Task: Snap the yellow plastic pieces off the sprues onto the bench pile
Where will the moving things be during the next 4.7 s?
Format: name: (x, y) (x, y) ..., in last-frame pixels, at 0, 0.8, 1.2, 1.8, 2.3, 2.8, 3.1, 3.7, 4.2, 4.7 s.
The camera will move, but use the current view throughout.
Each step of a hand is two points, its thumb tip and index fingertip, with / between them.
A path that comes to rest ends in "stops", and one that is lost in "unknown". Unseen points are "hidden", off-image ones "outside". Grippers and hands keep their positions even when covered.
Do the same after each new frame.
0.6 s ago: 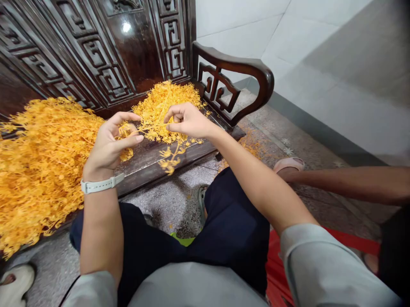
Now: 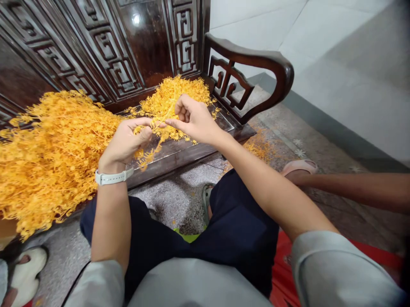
yellow plastic branched sprue: (154, 136) (159, 139) (132, 123) (170, 147) (172, 147) (156, 142) (154, 143) (129, 125) (144, 121) hidden
left hand: (156, 125)/(156, 133) (164, 111)/(157, 124) (116, 104)/(120, 115) (174, 129)/(171, 135) (167, 124)/(169, 126) (159, 116)/(156, 117) (158, 116)/(154, 115) (115, 104)/(112, 104) (149, 113)/(131, 102) unknown
right hand: (163, 121)/(176, 117) (151, 129)/(169, 140) (169, 120)/(173, 115) (155, 121)/(171, 123) (165, 128)/(177, 126) (164, 154)/(177, 145) (169, 147)/(177, 138) (166, 83)/(172, 97) (144, 118)/(157, 120) (148, 187)/(149, 172)

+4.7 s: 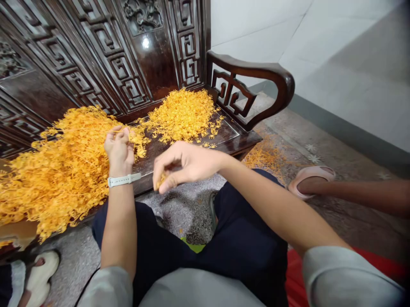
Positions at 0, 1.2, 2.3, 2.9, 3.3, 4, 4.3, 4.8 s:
yellow plastic branched sprue: hidden (147, 132) (139, 145) (124, 126) (128, 125) (142, 133) (153, 121) (159, 125)
right hand: (157, 189)/(158, 176) (165, 118)/(174, 133) (136, 152)/(160, 161) (188, 121)/(183, 119) unknown

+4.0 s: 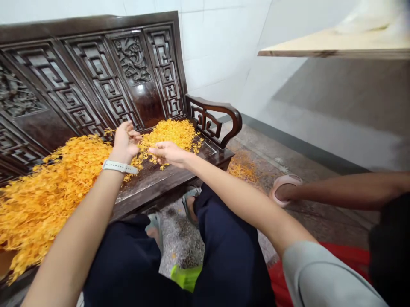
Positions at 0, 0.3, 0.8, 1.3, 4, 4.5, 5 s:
yellow plastic branched sprue: (136, 149) (145, 141) (150, 144) (139, 144) (148, 131) (137, 144) (137, 128)
left hand: (133, 114)/(129, 123) (135, 122)/(138, 125) (135, 123)/(134, 128) (122, 130)/(123, 137) (147, 127)/(143, 136) (134, 130)/(135, 141) (148, 128)/(150, 134)
right hand: (147, 148)/(153, 152) (151, 150)/(156, 155) (157, 159)/(166, 167) (173, 177)/(172, 181) (164, 137)/(169, 146) unknown

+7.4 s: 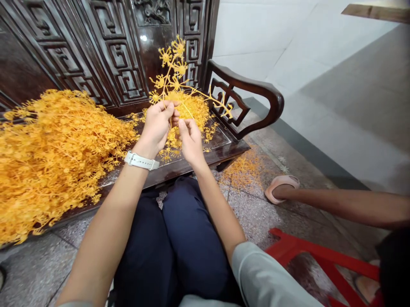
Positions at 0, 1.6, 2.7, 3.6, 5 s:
yellow plastic branched sprue: (174, 87) (125, 91) (118, 89) (93, 72) (148, 113)
left hand: (176, 102)/(178, 106) (134, 99)/(131, 105) (135, 100)/(134, 105) (137, 100)/(125, 99) (159, 117)/(151, 113)
right hand: (180, 118)/(178, 128) (252, 127)/(241, 154) (179, 126)/(178, 136) (165, 293)/(173, 278) (184, 131)/(188, 125)

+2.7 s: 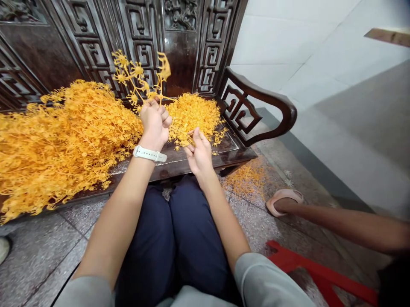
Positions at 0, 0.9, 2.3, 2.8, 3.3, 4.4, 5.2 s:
yellow plastic branched sprue: (144, 85) (126, 69) (166, 111) (190, 138) (184, 149) (183, 111) (180, 118)
left hand: (157, 97)/(155, 102) (159, 97)/(149, 95) (175, 115)/(169, 111) (197, 122)/(188, 138) (200, 121)/(189, 143) (186, 93)/(189, 115) (189, 89)/(187, 125)
right hand: (194, 126)/(191, 135) (174, 264)/(180, 256) (197, 130)/(200, 126) (245, 119)/(233, 113) (233, 107)/(204, 107) (203, 151)/(196, 143) (178, 154)/(180, 149)

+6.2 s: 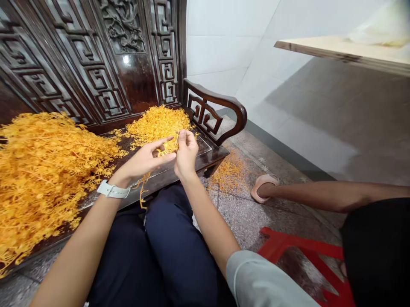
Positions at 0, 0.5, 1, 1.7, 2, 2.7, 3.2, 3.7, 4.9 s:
yellow plastic branched sprue: (154, 162) (160, 163) (154, 176) (147, 169) (151, 175) (149, 166) (152, 174) (162, 159) (169, 183)
left hand: (175, 155)/(174, 141) (171, 143)/(161, 146) (167, 153)/(158, 144) (152, 135)/(145, 136) (162, 135)/(153, 134) (163, 134)/(160, 138) (175, 144)/(174, 155) (160, 122)/(160, 139) (156, 114)/(145, 108)
right hand: (182, 131)/(179, 137) (168, 134)/(168, 145) (173, 138)/(179, 147) (177, 116)/(172, 120) (158, 140)/(155, 155) (179, 123)/(177, 122) (193, 108)/(190, 117) (159, 142)/(159, 148) (196, 137)/(190, 143)

